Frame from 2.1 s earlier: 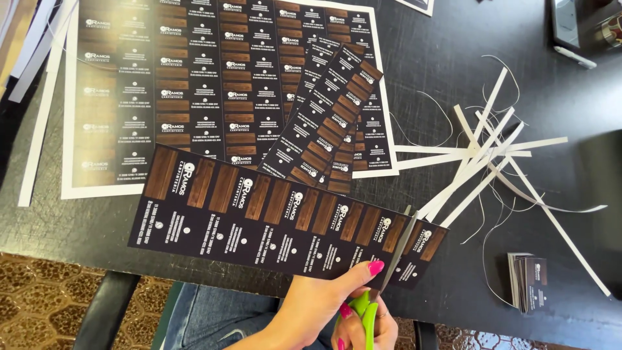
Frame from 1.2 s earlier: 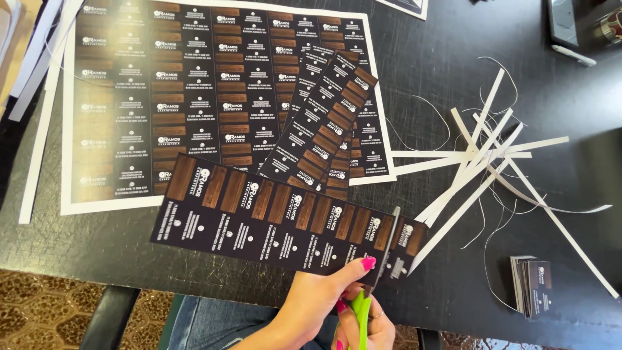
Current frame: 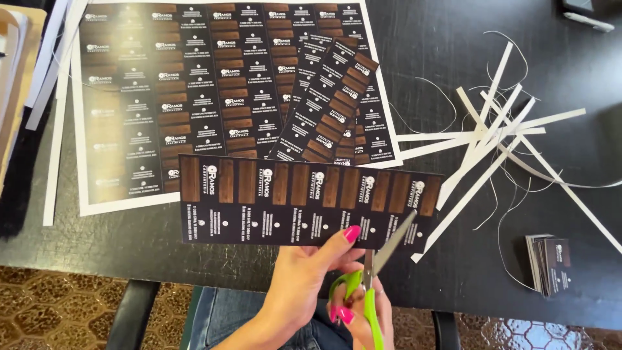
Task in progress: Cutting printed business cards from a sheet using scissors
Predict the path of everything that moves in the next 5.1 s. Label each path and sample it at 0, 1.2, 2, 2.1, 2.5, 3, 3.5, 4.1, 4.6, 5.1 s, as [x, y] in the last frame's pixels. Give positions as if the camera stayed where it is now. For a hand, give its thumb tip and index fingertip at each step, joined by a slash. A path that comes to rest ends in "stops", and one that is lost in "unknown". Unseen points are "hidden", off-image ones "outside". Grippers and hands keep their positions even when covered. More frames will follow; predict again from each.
green-handled scissors: [368, 277] [369, 277] [370, 275] [370, 275] [370, 276] [370, 279] [383, 272] [384, 271] [382, 270] [368, 257]
strip of printed business cards: [309, 204] [300, 205] [300, 200] [300, 200] [301, 201] [303, 204] [316, 214] [316, 212] [316, 212] [290, 208]
left hand: [354, 232]/[355, 251] [353, 235]/[354, 240] [353, 238]/[346, 257] [353, 236]/[342, 257] [355, 238]/[354, 254] [355, 240]/[358, 246] [362, 250]/[354, 268] [365, 252]/[358, 271] [364, 251]/[363, 270] [349, 241]/[350, 250]
right hand: [347, 303]/[349, 263] [342, 292]/[344, 279] [332, 295]/[339, 280] [332, 295]/[338, 280] [335, 296]/[340, 284] [337, 296]/[339, 287] [349, 283]/[354, 272] [352, 281]/[356, 274] [349, 277]/[353, 280] [338, 271]/[339, 268]

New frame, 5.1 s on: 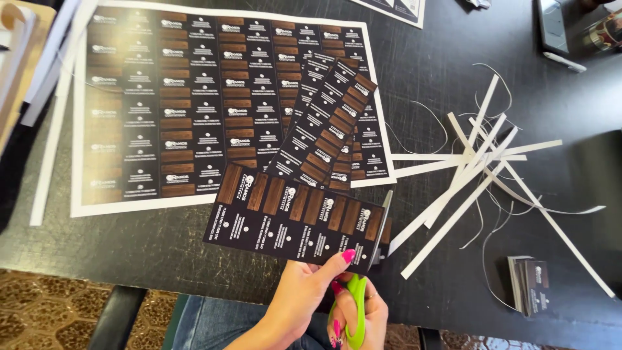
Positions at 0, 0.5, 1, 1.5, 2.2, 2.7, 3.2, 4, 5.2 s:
green-handled scissors: [364, 272] [421, 256] [353, 293] [355, 293] [355, 292] [355, 291] [355, 290] [379, 287] [356, 280]
strip of printed business cards: [294, 221] [297, 222] [318, 218] [323, 220] [323, 218] [323, 218] [324, 217] [339, 235] [306, 232]
left hand: [351, 255]/[351, 265] [323, 247]/[290, 283] [341, 244]/[348, 247] [349, 246]/[350, 251] [349, 247]/[346, 252] [349, 249]/[346, 250] [349, 252]/[343, 236] [364, 271]/[349, 292] [341, 255]/[326, 274]
right hand: [335, 285]/[336, 282] [380, 260]/[396, 243] [323, 322]/[328, 284] [325, 318]/[332, 281] [323, 308]/[330, 286] [324, 308]/[328, 292] [324, 313]/[326, 296] [350, 305]/[368, 284] [330, 288]/[334, 280]

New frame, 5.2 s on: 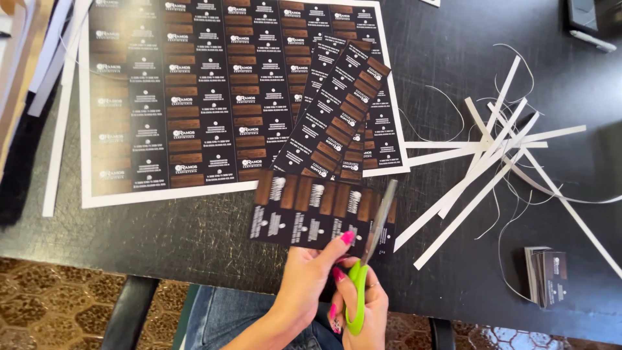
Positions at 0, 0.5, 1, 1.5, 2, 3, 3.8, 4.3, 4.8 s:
green-handled scissors: [364, 262] [415, 251] [360, 277] [363, 278] [365, 277] [362, 274] [383, 268] stops
strip of printed business cards: [314, 214] [320, 196] [354, 204] [359, 207] [359, 206] [359, 203] [368, 218] stops
left hand: [350, 236]/[334, 256] [313, 221]/[315, 243] [341, 231]/[349, 240] [348, 233]/[358, 243] [349, 232]/[357, 250] [348, 229]/[352, 238] [361, 243]/[348, 290] [361, 244]/[343, 300] [361, 244]/[340, 293]
right hand: [338, 270]/[342, 262] [387, 267]/[386, 247] [329, 303]/[338, 270] [333, 302]/[340, 269] [335, 299]/[341, 271] [330, 288]/[336, 278] [355, 280]/[362, 266] [354, 281]/[362, 268] [346, 280]/[356, 282]

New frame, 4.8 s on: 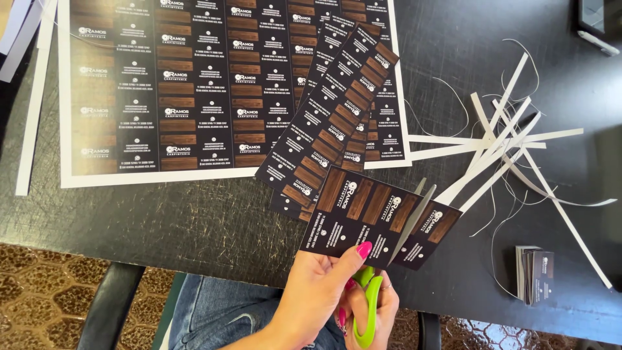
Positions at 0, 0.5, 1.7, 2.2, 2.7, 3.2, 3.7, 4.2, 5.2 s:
green-handled scissors: [382, 268] [377, 268] [357, 284] [357, 278] [356, 278] [356, 277] [356, 277] [355, 278] [375, 273]
strip of printed business cards: [377, 221] [374, 221] [366, 200] [379, 209] [379, 212] [378, 210] [377, 209] [375, 210] [386, 232]
left hand: [369, 249]/[347, 300] [369, 247]/[349, 298] [343, 226]/[333, 233] [357, 232]/[338, 246] [357, 233]/[338, 246] [356, 232]/[332, 248] [355, 231]/[331, 245] [356, 232]/[321, 250] [367, 255]/[328, 269]
right hand: [346, 280]/[356, 283] [343, 279]/[347, 271] [327, 310]/[329, 275] [324, 299]/[335, 270] [325, 299]/[337, 267] [323, 293]/[332, 274] [325, 292]/[330, 280] [323, 298]/[328, 282] [338, 293]/[353, 291]

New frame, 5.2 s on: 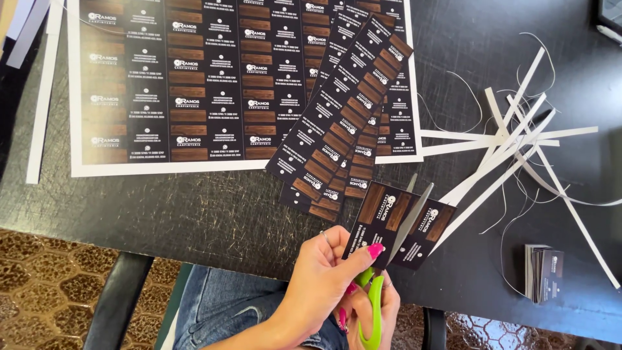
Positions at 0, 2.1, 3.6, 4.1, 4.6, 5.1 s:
green-handled scissors: [382, 268] outside [464, 317] [479, 318] [584, 304] [507, 301]
small bunch of cut business cards: hidden [405, 231] [417, 286] [439, 292] [542, 279] [552, 276]
left hand: [376, 250]/[338, 263] [383, 216]/[395, 187] [381, 270]/[421, 266] [410, 278]/[444, 266] [360, 270]/[380, 254] [310, 168]/[267, 109]
right hand: [345, 287]/[360, 286] [402, 346]/[410, 338] [429, 311]/[455, 301] [465, 313]/[468, 306] [544, 302]/[593, 309] [474, 298]/[493, 287]

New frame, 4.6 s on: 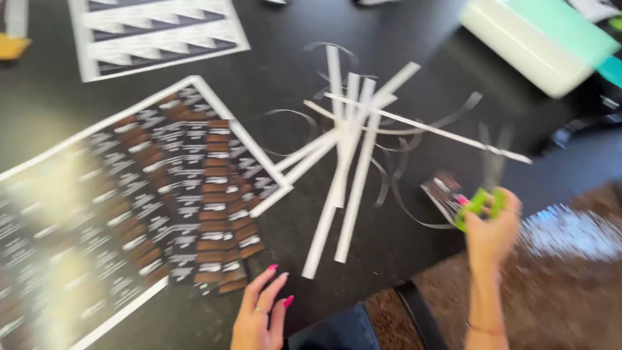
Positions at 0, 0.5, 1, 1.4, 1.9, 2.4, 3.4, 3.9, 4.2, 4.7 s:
green-handled scissors: [489, 192] [420, 235] [318, 277] [345, 227] [316, 319] [308, 304] stops
strip of printed business cards: [198, 199] [195, 185] [199, 198] [239, 263] [167, 279] [179, 295] [176, 295] [178, 294] stops
left hand: [283, 297]/[284, 275] [202, 246]/[138, 230] [186, 253]/[183, 266] [280, 315]/[288, 304] [229, 272]/[211, 316] [240, 285]/[263, 272] [242, 287]/[265, 279] [247, 287]/[262, 286] [245, 287]/[259, 285] [246, 288]/[263, 278]
right hand: [466, 211]/[496, 192] [397, 251]/[408, 231] [302, 313]/[308, 274] [321, 273]/[331, 242] outside/[298, 329] [288, 339]/[294, 307] [285, 342]/[291, 303] [287, 333]/[291, 314] [284, 334]/[288, 323] [286, 330]/[290, 324]

